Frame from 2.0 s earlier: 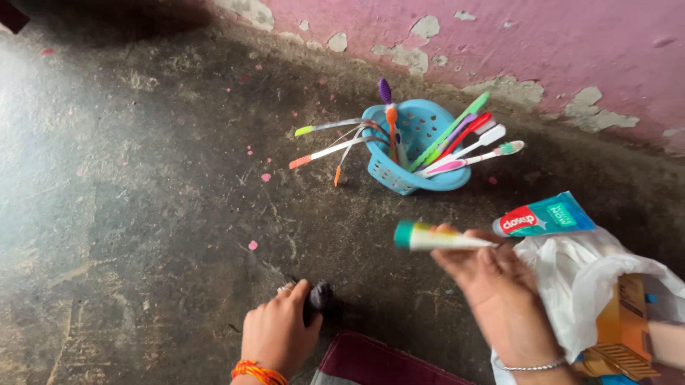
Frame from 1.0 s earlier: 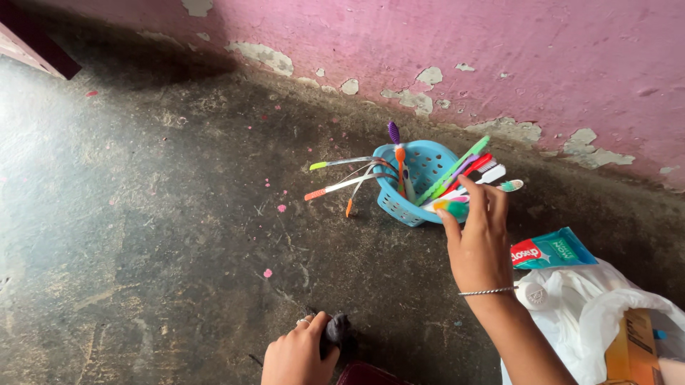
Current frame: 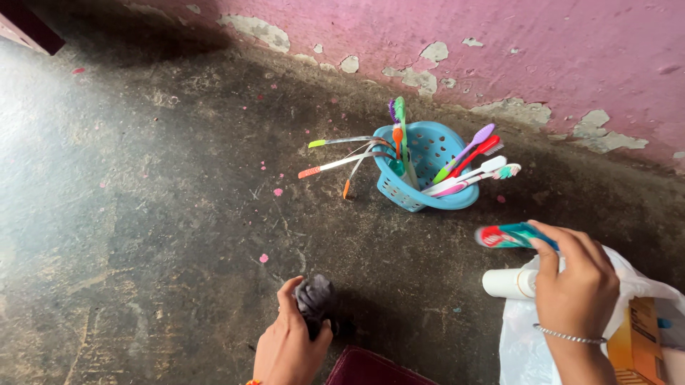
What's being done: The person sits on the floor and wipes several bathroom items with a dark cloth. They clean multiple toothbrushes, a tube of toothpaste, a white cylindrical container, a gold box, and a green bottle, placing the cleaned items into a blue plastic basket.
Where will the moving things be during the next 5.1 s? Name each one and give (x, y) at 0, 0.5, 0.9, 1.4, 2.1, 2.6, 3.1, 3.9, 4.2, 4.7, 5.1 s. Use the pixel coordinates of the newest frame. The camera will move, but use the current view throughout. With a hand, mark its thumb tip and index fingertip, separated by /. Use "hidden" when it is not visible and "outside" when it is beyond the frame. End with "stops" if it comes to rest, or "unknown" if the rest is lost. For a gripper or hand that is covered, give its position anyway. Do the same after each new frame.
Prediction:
Closeup toothpaste tube: (516, 235) (386, 306) (388, 279) (346, 301) (358, 324) (346, 293) (363, 315) (365, 318) (348, 312) (332, 295) (360, 312)
dark cloth: (316, 298) (289, 284) (299, 281) (370, 313) (328, 280) (379, 304) (312, 279) (311, 287) (306, 270) (352, 296) (314, 278)
left hand: (323, 325)/(291, 281) (291, 294)/(279, 281) (297, 288)/(292, 269) (369, 364)/(390, 332) (303, 311)/(322, 273) (371, 350)/(390, 316) (293, 306)/(311, 274) (292, 308)/(306, 272) (303, 296)/(306, 268) (352, 338)/(364, 290) (303, 303)/(314, 266)
right hand: (536, 239)/(535, 227) (394, 276)/(394, 242) (370, 335)/(412, 292) (385, 350)/(396, 322) (379, 361)/(385, 323) (388, 346)/(397, 323) (388, 352)/(394, 317) (394, 351)/(395, 313) (378, 350)/(370, 331) (379, 341)/(404, 308) (386, 343)/(407, 317)

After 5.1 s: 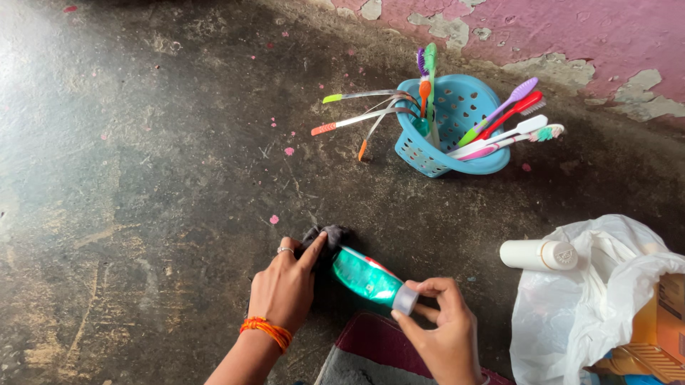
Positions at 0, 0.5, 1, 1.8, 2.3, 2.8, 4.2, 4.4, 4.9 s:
Closeup toothpaste tube: (370, 278) (356, 255) (375, 274) (364, 244) (367, 282) (389, 257) (383, 294) (388, 296) (393, 302)
dark cloth: (323, 242) (383, 268) (328, 240) (376, 275) (341, 253) (302, 254) (353, 266) (361, 266) (358, 264)
left hand: (311, 267)/(324, 230) (363, 297)/(388, 259) (309, 266)/(330, 228) (352, 305)/(379, 273) (322, 280)/(350, 243) (289, 278)/(306, 246) (369, 278)/(370, 231) (375, 283)/(368, 241) (359, 294)/(374, 255)
right hand: (396, 311)/(419, 286) (400, 308)/(426, 284) (399, 311)/(420, 291) (417, 294)/(404, 286) (409, 300)/(391, 314) (432, 286)/(408, 296) (380, 314)/(377, 265) (382, 307)/(379, 267) (401, 315)/(400, 260)

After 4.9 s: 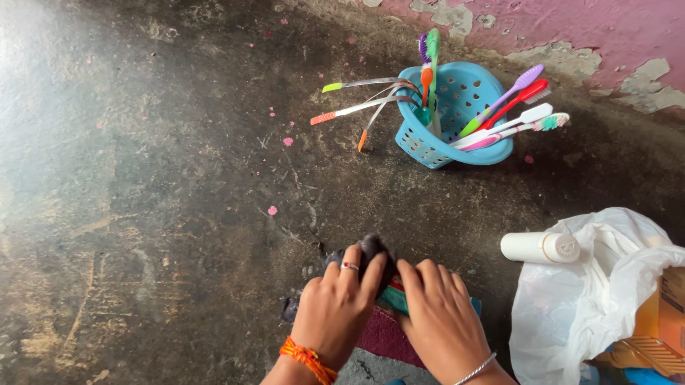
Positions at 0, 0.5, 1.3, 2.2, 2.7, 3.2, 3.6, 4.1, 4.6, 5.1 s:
Closeup toothpaste tube: (396, 297) (404, 288) (399, 282) (407, 293) (420, 292) (428, 290) (393, 287) (411, 275) (388, 286) (386, 299)
dark cloth: (362, 259) (338, 264) (352, 285) (368, 277) (372, 270) (355, 265) (356, 272) (387, 260) (338, 266) (348, 264)
left hand: (362, 289)/(377, 250) (338, 277)/(335, 247) (379, 279)/(355, 295) (361, 286)/(367, 260) (395, 292)/(376, 245) (380, 273)/(356, 251) (380, 274)/(363, 268) (385, 302)/(393, 257) (335, 317)/(334, 267) (353, 311)/(376, 265)
right hand: (403, 311)/(404, 256) (389, 309)/(402, 251) (390, 302)/(400, 252) (400, 310)/(404, 271) (399, 307)/(411, 258) (411, 291)/(426, 260) (396, 293)/(402, 261) (398, 295)/(404, 253) (433, 282)/(404, 278) (417, 299)/(395, 288)

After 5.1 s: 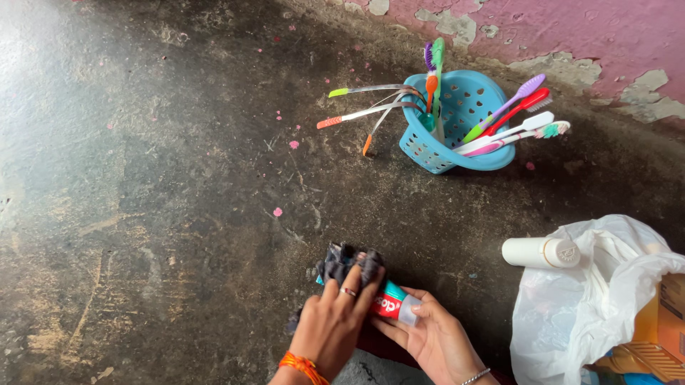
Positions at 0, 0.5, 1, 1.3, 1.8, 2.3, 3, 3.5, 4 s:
Closeup toothpaste tube: (385, 301) (371, 274) (387, 289) (385, 280) (397, 274) (381, 294) (375, 286) (402, 233) (399, 289)
dark cloth: (349, 265) (287, 234) (353, 258) (338, 243) (329, 255) (350, 261) (337, 235) (330, 250) (380, 256)
left hand: (352, 311)/(376, 266) (290, 275)/(286, 230) (342, 294)/(365, 260) (326, 274)/(347, 234) (308, 290)/(335, 263) (352, 301)/(373, 260) (314, 280)/(338, 232) (314, 290)/(327, 247) (360, 297)/(366, 237)
right hand: (416, 300)/(395, 289) (394, 315)/(389, 284) (397, 325)/(400, 269) (404, 322)/(399, 269) (422, 313)/(419, 267) (408, 296)/(384, 302) (415, 295)/(392, 312) (443, 271)/(410, 275) (428, 276)/(385, 268)

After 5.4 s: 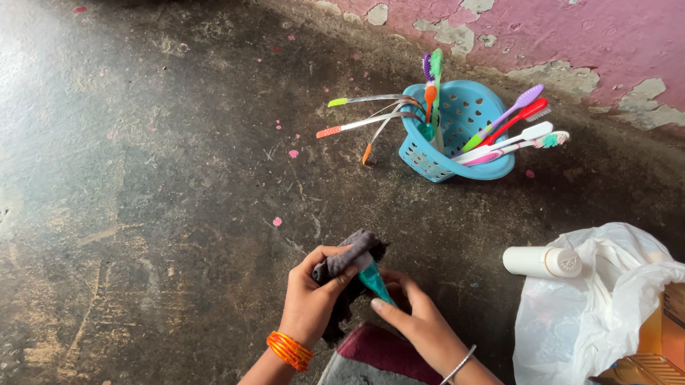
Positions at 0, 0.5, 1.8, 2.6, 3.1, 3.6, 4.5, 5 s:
Closeup toothpaste tube: (374, 280) (384, 302) (540, 125) (485, 121) (461, 112) stops
dark cloth: (349, 262) (351, 255) (333, 271) (335, 264) (337, 263) (334, 265) (358, 265) (339, 246)
white cylindrical container: (542, 262) (542, 262) (542, 262) (542, 262) (542, 262) (542, 262) (374, 273) (370, 287)
left hand: (356, 267)/(356, 253) (349, 288)/(371, 259) (325, 286)/(328, 250) (330, 279)/(334, 246) (328, 279)/(334, 244) (328, 278)/(328, 248) (389, 320)/(399, 265) (338, 289)/(346, 248)
right hand: (375, 300)/(377, 276) (394, 321)/(385, 285) (535, 136)/(554, 114) (472, 126)/(519, 82) (460, 145)/(477, 106) (523, 264)/(578, 238) (399, 290)/(394, 282) (380, 314)/(392, 284)

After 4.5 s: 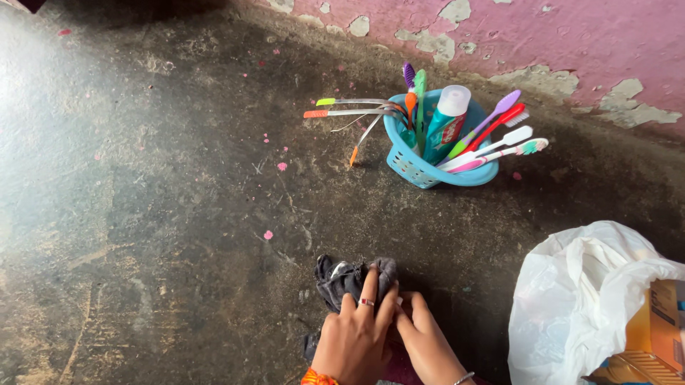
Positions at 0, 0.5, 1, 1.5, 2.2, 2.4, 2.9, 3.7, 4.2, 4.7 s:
dark cloth: (353, 281) (333, 263) (353, 268) (322, 281) (350, 306) (334, 284) (333, 288) (366, 271) (355, 242) (370, 262)
white cylindrical container: (369, 289) (364, 305) (372, 314) (355, 297) (368, 282) (386, 279) (371, 296) (413, 281) (376, 323) (400, 311)
left hand: (386, 336)/(394, 280) (334, 306)/(340, 265) (350, 307)/(364, 278) (335, 283)/(340, 250) (369, 281)/(370, 298) (351, 280)/(338, 273) (347, 276)/(344, 287) (374, 281)/(375, 256) (342, 249)/(347, 222) (393, 294)/(393, 268)
right hand: (396, 304)/(391, 295) (377, 330)/(388, 300) (395, 328)/(381, 311) (384, 324)/(400, 297) (389, 324)/(391, 301) (396, 311)/(414, 286) (386, 328)/(399, 294) (430, 278)/(424, 254) (382, 297)/(378, 268) (385, 324)/(392, 282)

